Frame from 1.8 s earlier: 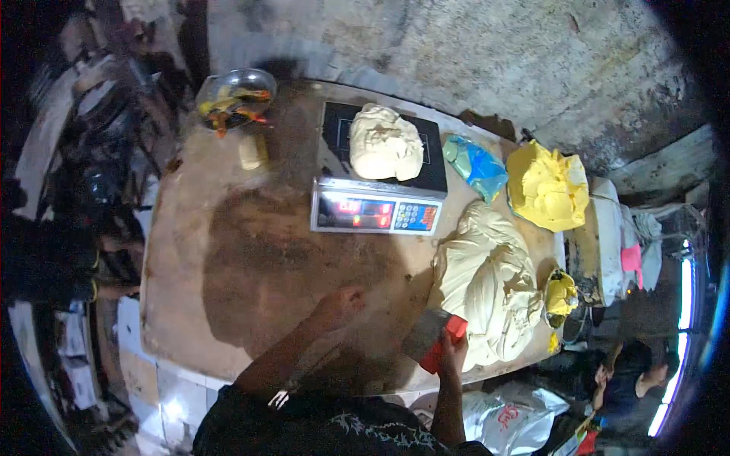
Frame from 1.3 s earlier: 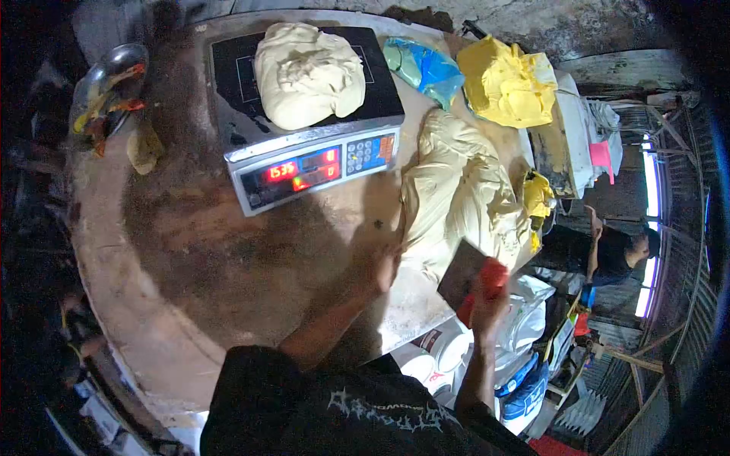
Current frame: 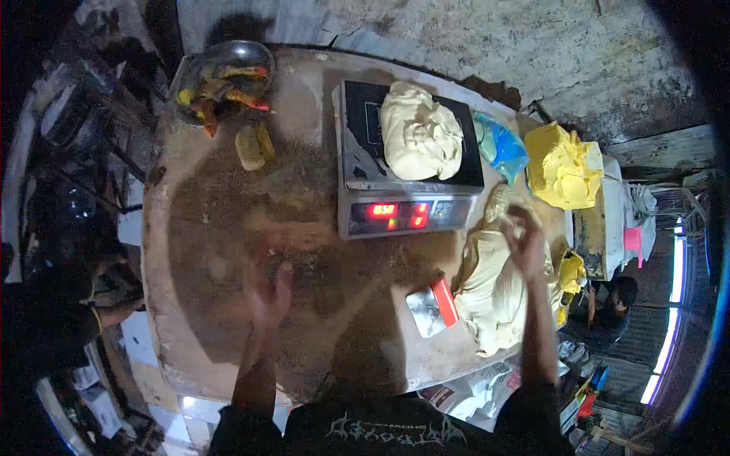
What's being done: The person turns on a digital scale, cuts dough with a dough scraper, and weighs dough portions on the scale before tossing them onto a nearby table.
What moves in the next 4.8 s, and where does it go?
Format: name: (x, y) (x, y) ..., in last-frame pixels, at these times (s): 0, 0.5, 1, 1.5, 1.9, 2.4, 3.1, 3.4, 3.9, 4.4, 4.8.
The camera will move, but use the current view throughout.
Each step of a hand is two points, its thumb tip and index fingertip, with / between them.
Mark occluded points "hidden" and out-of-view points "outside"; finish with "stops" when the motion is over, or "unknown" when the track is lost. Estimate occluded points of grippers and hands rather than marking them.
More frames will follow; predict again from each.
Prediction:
dough scraper with red handle: (432, 309) (432, 309) (432, 309) (432, 309) (432, 309) (432, 309) (432, 309) (432, 309) (424, 324) (539, 290) (503, 261)
pale dough portion: (421, 132) (413, 134) (534, 318) outside hidden hidden hidden hidden hidden hidden hidden
left hand: (285, 261)/(273, 239) (380, 171)/(378, 153) (391, 201)/(383, 181) outside/(274, 455) unknown
right hand: (501, 220)/(512, 204) (409, 131)/(385, 93) (573, 278)/(605, 236) outside (251, 444)/(228, 432) outside (386, 438)/(391, 435) (425, 400)/(437, 386) (436, 321)/(446, 298) (543, 293)/(547, 276) (518, 276)/(523, 260)

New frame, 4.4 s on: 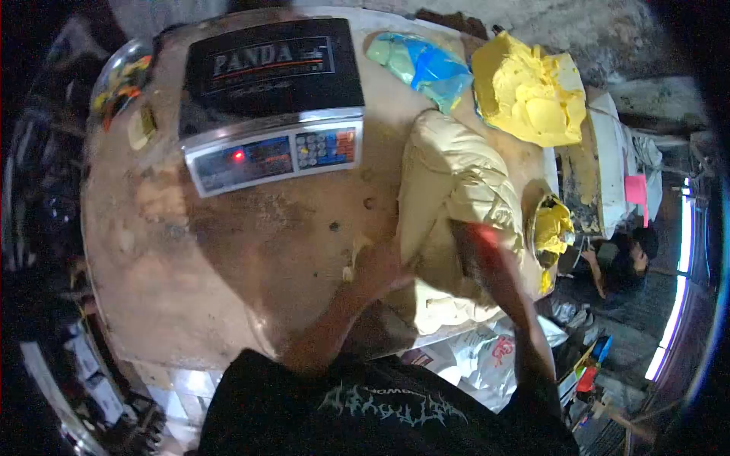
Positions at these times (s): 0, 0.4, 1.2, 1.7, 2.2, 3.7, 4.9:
dough scraper with red handle: (477, 249) (390, 202) (396, 317) (184, 321) (470, 333) (393, 275) (441, 360)
pale dough portion: hidden (372, 327) (301, 351) (191, 311) (231, 16) (276, 69) (276, 69)
left hand: (415, 263)/(395, 237) (354, 391)/(343, 373) (349, 404)/(316, 371) (184, 300)/(199, 291) (226, 49)/(207, 7) (194, 169)/(170, 151) (383, 314)/(387, 300)
right hand: (475, 253)/(481, 226) (407, 225)/(412, 199) (391, 317)/(405, 297) (193, 336)/(194, 305) (487, 343)/(512, 336) (391, 288)/(410, 269) (445, 371)/(457, 354)

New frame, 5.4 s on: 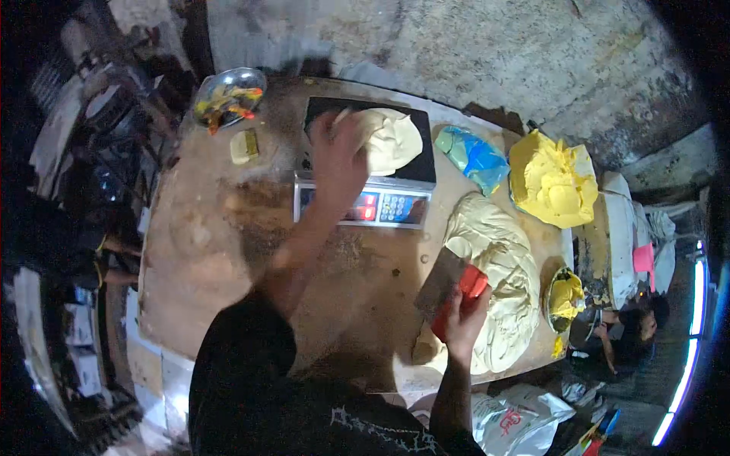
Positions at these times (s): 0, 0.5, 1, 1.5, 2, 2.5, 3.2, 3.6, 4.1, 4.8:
dough scraper with red handle: (452, 293) (481, 391) (485, 424) (440, 334) (468, 368) (459, 428) (452, 350) (477, 414) (422, 363) (465, 379)
left hand: (356, 137)/(359, 112) (408, 272)/(400, 263) (434, 366)/(427, 356) (358, 307)/(356, 299) (427, 303)/(421, 284) (411, 362)/(408, 356) (414, 186)/(435, 163) (424, 362)/(421, 347) (385, 368)/(384, 358) (367, 221)/(354, 190)
right hand: (458, 286)/(471, 276) (490, 392)/(508, 386) (491, 419)/(509, 408) (443, 313)/(454, 301) (479, 360)/(495, 349) (464, 416)/(477, 405) (462, 351)/(493, 342) (489, 413)/(513, 408) (422, 360)/(430, 344) (475, 371)/(489, 362)

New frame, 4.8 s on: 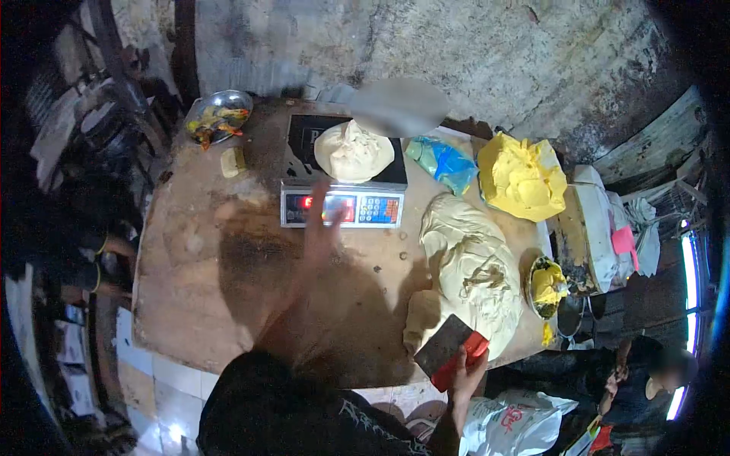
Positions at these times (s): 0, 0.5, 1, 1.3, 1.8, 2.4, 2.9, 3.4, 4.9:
dough scraper with red handle: (452, 352) (466, 395) (443, 291) (445, 303) (422, 361) (433, 359) (393, 291) (354, 307) (354, 307)
left hand: (346, 211)/(334, 186) (416, 345)/(410, 337) (351, 290)/(344, 273) (375, 144)/(363, 131) (319, 349)/(314, 344) (388, 346)/(385, 343) (311, 212)/(304, 202) (288, 154)/(286, 148) unknown
right hand: (462, 347)/(474, 338) (479, 396)/(490, 384) (450, 287)/(463, 274) (458, 291)/(476, 280) (429, 354)/(434, 347) (431, 354)/(437, 343) (392, 271)/(394, 262) (329, 154)/(305, 135) (187, 369)/(179, 342)

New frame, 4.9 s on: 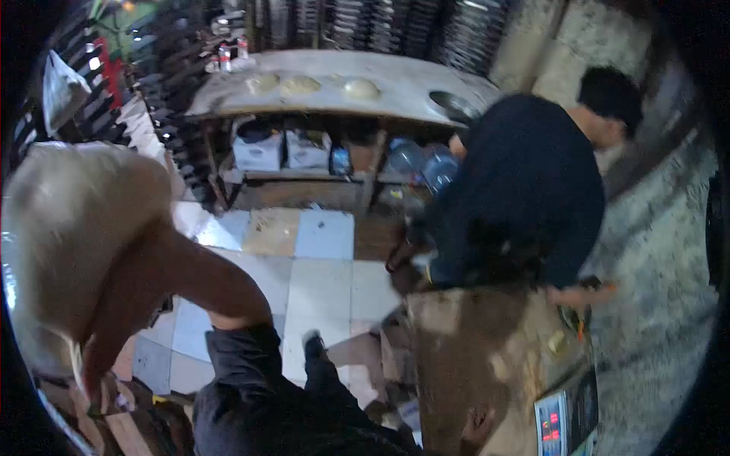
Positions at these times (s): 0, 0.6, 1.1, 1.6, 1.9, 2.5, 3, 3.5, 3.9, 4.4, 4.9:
pale dough portion: (82, 234) (235, 8) outside (300, 65) (300, 65) hidden hidden hidden hidden hidden hidden
left hand: (60, 263)/(81, 162) outside outside (311, 80)/(314, 82) (281, 194)/(282, 200) (355, 369)/(349, 365) outside outside outside outside outside
right hand: (475, 403)/(493, 391) (382, 274)/(393, 274) (354, 213)/(361, 218) (291, 238)/(297, 249) (213, 300)/(211, 311) (313, 393)/(312, 398) outside outside outside outside unknown

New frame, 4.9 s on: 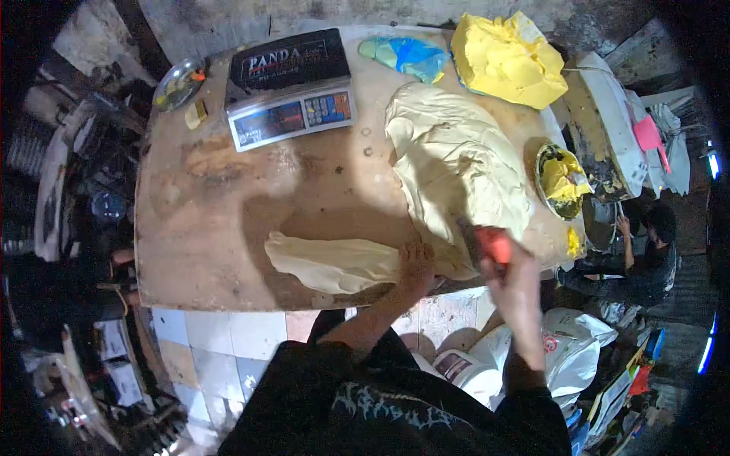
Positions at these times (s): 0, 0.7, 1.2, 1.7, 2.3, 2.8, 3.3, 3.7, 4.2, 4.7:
dough scraper with red handle: (484, 245) (352, 265) (494, 162) (324, 223) (330, 210) stops
pale dough portion: (336, 263) (303, 270) (228, 68) (276, 65) stops
large mass of dough: (459, 177) (459, 177) (459, 177) (459, 177) (458, 170) (491, 132) (442, 146) (471, 133) (485, 159) (457, 156)
left hand: (437, 271)/(427, 236) (223, 241)/(233, 242) (185, 62)/(191, 57) (275, 33)/(271, 31) (470, 249)/(474, 225) (478, 85)/(458, 52) (437, 61)/(420, 64) (468, 158)/(474, 132) (500, 144)/(503, 111) (480, 183)/(479, 145)
right hand: (485, 259)/(488, 231) (344, 245)/(351, 243) (525, 180)/(553, 178) (316, 201)/(332, 196) (493, 244)/(497, 228) (585, 109)/(569, 70) (439, 66)/(446, 70) (518, 138)/(500, 110) (538, 194)/(536, 194) (507, 104)/(493, 105)

